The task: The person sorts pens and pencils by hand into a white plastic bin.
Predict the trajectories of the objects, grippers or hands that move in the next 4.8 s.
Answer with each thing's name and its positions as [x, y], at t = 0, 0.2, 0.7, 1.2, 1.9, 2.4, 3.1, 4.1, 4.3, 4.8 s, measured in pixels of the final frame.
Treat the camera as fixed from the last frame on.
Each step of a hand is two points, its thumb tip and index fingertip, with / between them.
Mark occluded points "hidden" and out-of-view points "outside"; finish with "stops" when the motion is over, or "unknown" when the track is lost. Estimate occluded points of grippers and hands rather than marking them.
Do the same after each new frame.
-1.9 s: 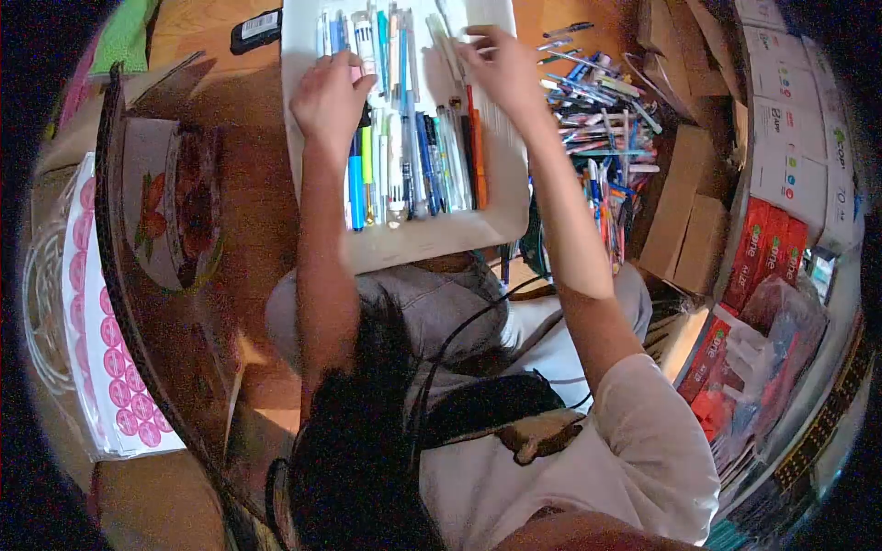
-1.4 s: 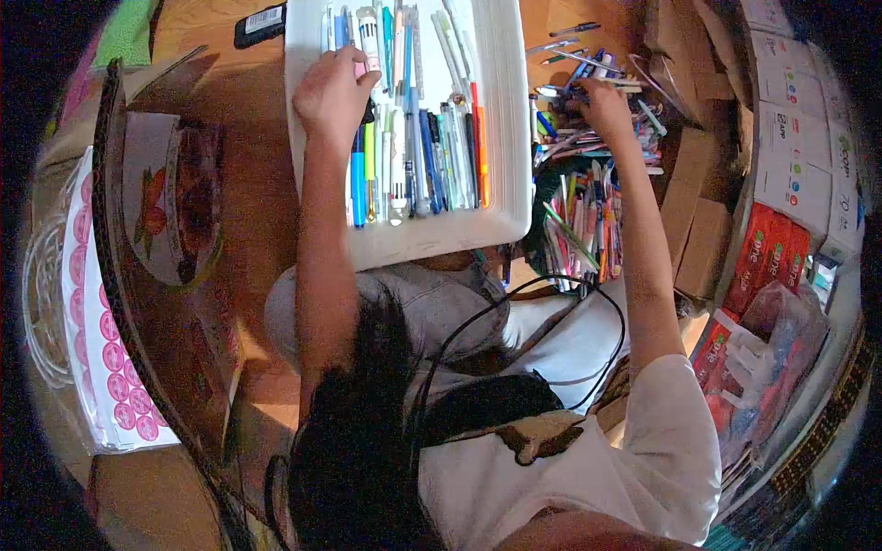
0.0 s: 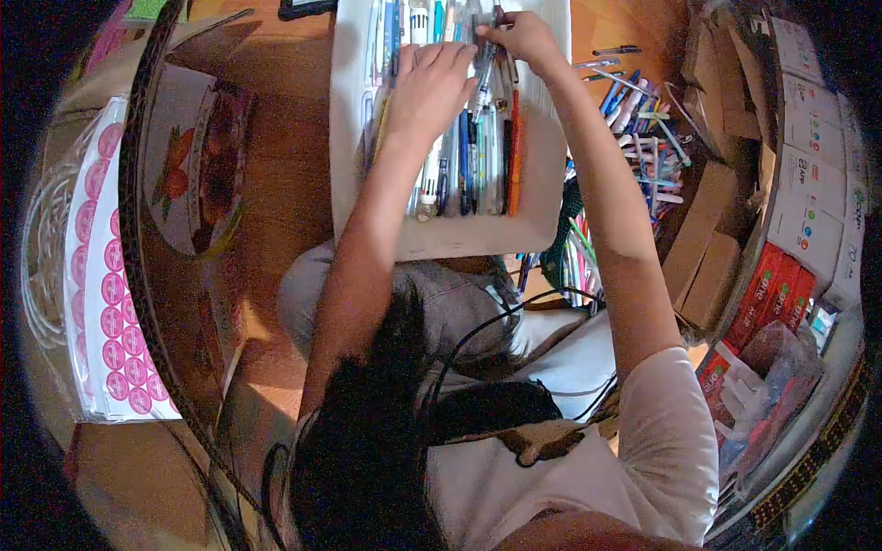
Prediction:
gray pen with dark tip: [488, 48] [480, 36] stops
white pen with maroon cap: hidden hidden [497, 23] [510, 43] [492, 44] [498, 54] [494, 63] stops
black and clear pen: hidden hidden hidden [471, 150] [457, 146] [456, 147] [449, 156] [474, 169] [477, 167] hidden
left hand: [472, 79]/[473, 51] [482, 85]/[480, 57] [467, 78]/[473, 56] [480, 97]/[481, 63] [471, 88]/[478, 59] [471, 89]/[477, 62] [462, 65]/[467, 42] [444, 39]/[447, 33] [466, 60]/[464, 53] [507, 128]/[518, 86]
right hand: [476, 32]/[498, 33] [471, 31]/[488, 26] [485, 26]/[494, 20] [505, 34]/[511, 36] [493, 47]/[504, 42] [494, 49]/[508, 51] [476, 122]/[474, 112] [479, 184]/[489, 179] [478, 187]/[490, 181] [608, 242]/[615, 241]

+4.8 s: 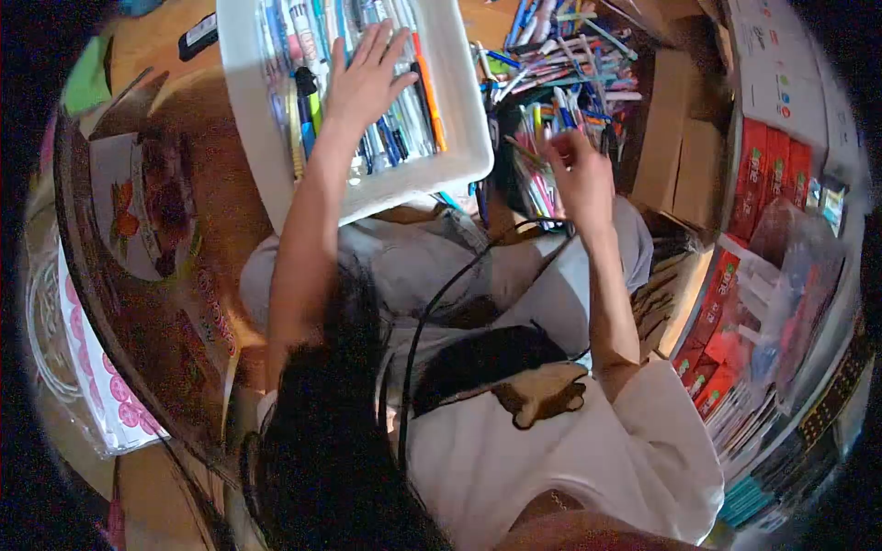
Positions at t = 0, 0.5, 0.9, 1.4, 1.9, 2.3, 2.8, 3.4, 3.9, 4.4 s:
thick orange pen: hidden hidden [597, 149] [667, 185] [624, 198] [545, 146] [263, 16] [271, 28] stops
blue and white marker: hidden hidden hidden [616, 219] [542, 285] [471, 277] [308, 127] [307, 121] stops
pink and purple pen: hidden hidden hidden hidden [634, 211] [605, 124] outside [399, 9] [398, 6] [392, 14]
blue and white marker: hidden hidden hidden hidden [574, 267] [568, 170] hidden hidden hidden hidden
left hand: [409, 71]/[403, 28] [572, 154]/[591, 150] [585, 168]/[595, 168] [650, 213]/[633, 205] [613, 246]/[593, 246] [561, 202]/[551, 206] [299, 24]/[316, 37] [300, 27]/[316, 38] [299, 27]/[315, 37] [300, 28]/[309, 47]
right hand: [548, 147]/[558, 145] [625, 206]/[622, 202] [639, 213]/[635, 209] [659, 224]/[654, 211] [623, 224]/[609, 211] [600, 120]/[590, 122] outside outside outside [378, 4]/[394, 2]

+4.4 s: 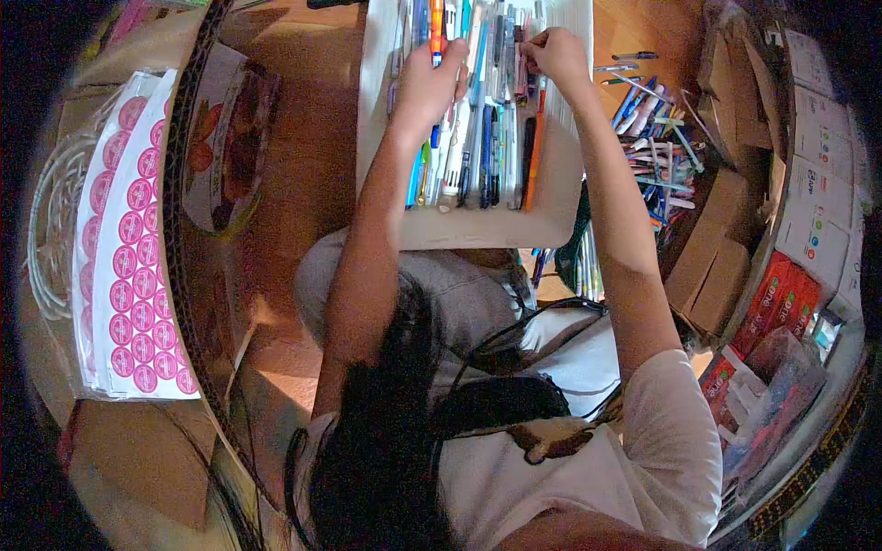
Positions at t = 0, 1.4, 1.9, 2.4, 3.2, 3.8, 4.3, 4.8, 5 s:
thick orange pen: [437, 28] [431, 24] [419, 18] [419, 13] [419, 23] stops
blue and white marker: [436, 135] [433, 134] [453, 132] [473, 130] [434, 132] [427, 139] stops
slim white pen: hidden hidden [449, 57] [485, 78] [480, 53] [477, 57] [480, 55] stops
left hand: [467, 43]/[464, 65] [462, 39]/[463, 56] [450, 31]/[460, 45] [466, 35]/[477, 39] [442, 43]/[446, 50] [433, 39]/[438, 48] stops
right hand: [518, 46]/[531, 50] [505, 31]/[525, 23] [487, 42]/[508, 8] [474, 97]/[497, 91] [474, 46]/[496, 31] [475, 44]/[492, 49] [477, 52]/[499, 50] [474, 47]/[504, 49] [482, 49]/[497, 50]

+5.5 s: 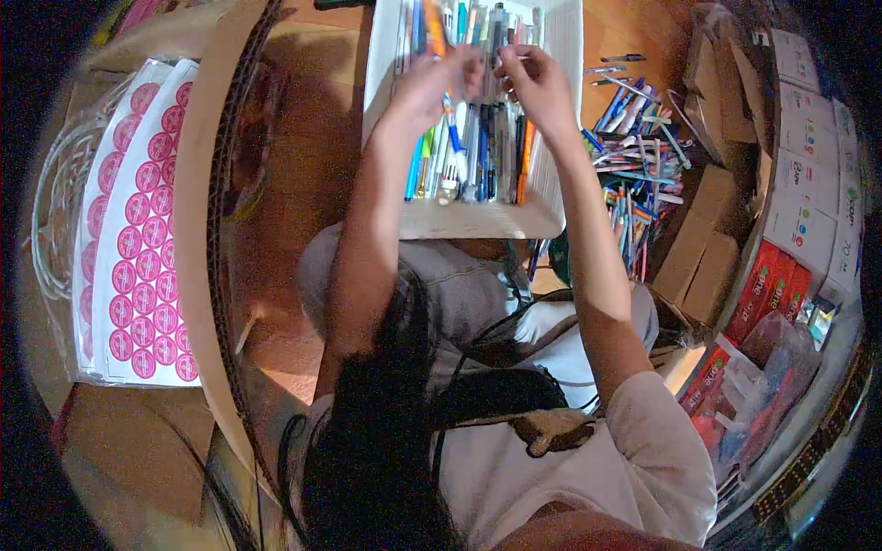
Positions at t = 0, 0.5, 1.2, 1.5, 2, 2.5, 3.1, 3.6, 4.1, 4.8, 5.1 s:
thick orange pen: [434, 28] [500, 56] [348, 23] [350, 24] [454, 44] [400, 130] stops
blue and white marker: [455, 138] [439, 159] [380, 121] [385, 119] [387, 156] [368, 128] [376, 126] [420, 149] [419, 164] [415, 158] [414, 156]
left hand: [469, 45]/[479, 54] [510, 85]/[513, 105] [373, 21]/[384, 30] [371, 24]/[386, 32] [462, 77]/[468, 87] [378, 25]/[396, 34] [383, 24]/[404, 32] [427, 43]/[419, 50] [417, 40]/[421, 38] [455, 121]/[437, 107] [605, 242]/[615, 229]
right hand: [507, 51]/[505, 56] [514, 60]/[502, 67] [386, 86]/[408, 87] [410, 89]/[419, 88] [454, 38]/[449, 44] [401, 125]/[409, 102] [406, 118]/[426, 95] [422, 132]/[426, 139] [419, 149]/[433, 151] [568, 291]/[564, 284] [633, 292]/[623, 288]

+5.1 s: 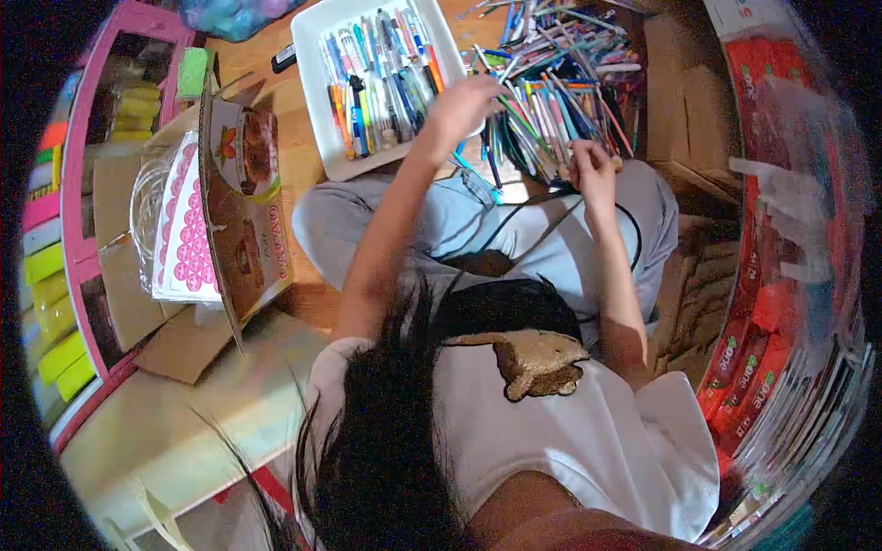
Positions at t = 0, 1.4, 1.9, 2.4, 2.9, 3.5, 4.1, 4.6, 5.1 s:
green pen: [520, 117] [499, 150] [400, 102] [409, 106] [409, 107] hidden hidden hidden hidden
white and clear pen: hidden [521, 179] [488, 136] [484, 146] [483, 141] [459, 103] [443, 73] [444, 81] hidden
left hand: [501, 107]/[505, 93] [517, 151]/[505, 157] [411, 93]/[384, 97] [412, 97]/[395, 81] [413, 98]/[398, 83] [421, 82]/[410, 65] [416, 80]/[414, 55] [423, 79]/[423, 73] [445, 89]/[438, 68]
right hand: [576, 144]/[568, 148] [512, 167]/[505, 165] [480, 138]/[475, 141] [477, 148]/[471, 148] [477, 148]/[472, 146] [450, 95]/[466, 91] [445, 82]/[452, 79] [451, 91]/[454, 79] [509, 106]/[520, 98]

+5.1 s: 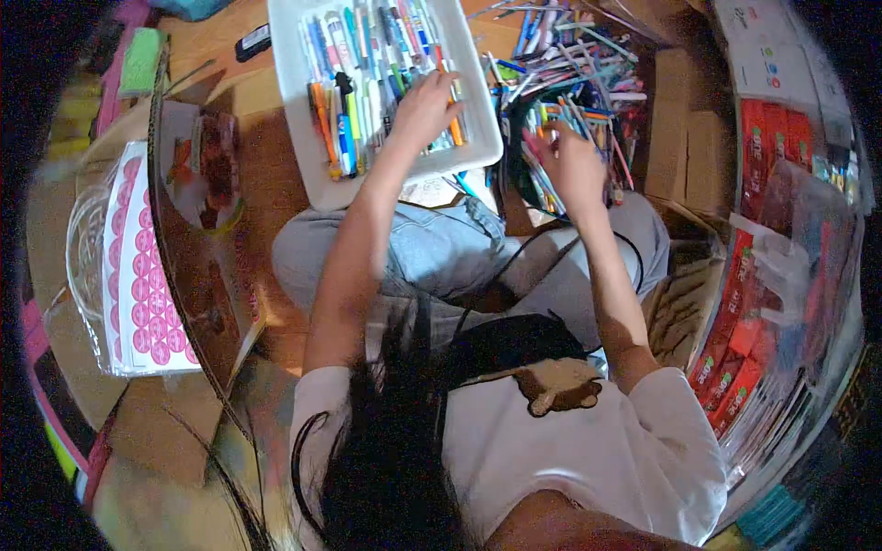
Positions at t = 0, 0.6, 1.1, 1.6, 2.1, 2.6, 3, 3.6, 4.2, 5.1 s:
light pink pen: hidden [575, 152] [574, 149] outside outside outside outside outside hidden hidden
left hand: [461, 104]/[454, 78] [453, 83]/[451, 75] [448, 85]/[447, 83] [337, 42]/[338, 40] [337, 42]/[340, 38] [356, 50]/[357, 45] [354, 46]/[356, 43] [354, 46]/[355, 45] [462, 54]/[467, 46] [603, 154]/[611, 149]
right hand: [542, 141]/[551, 132] [570, 163]/[587, 162] [577, 162]/[587, 161] outside outside [597, 82]/[613, 78] [590, 84]/[604, 68] [588, 89]/[588, 78] [636, 144]/[637, 134] [648, 203]/[644, 197]

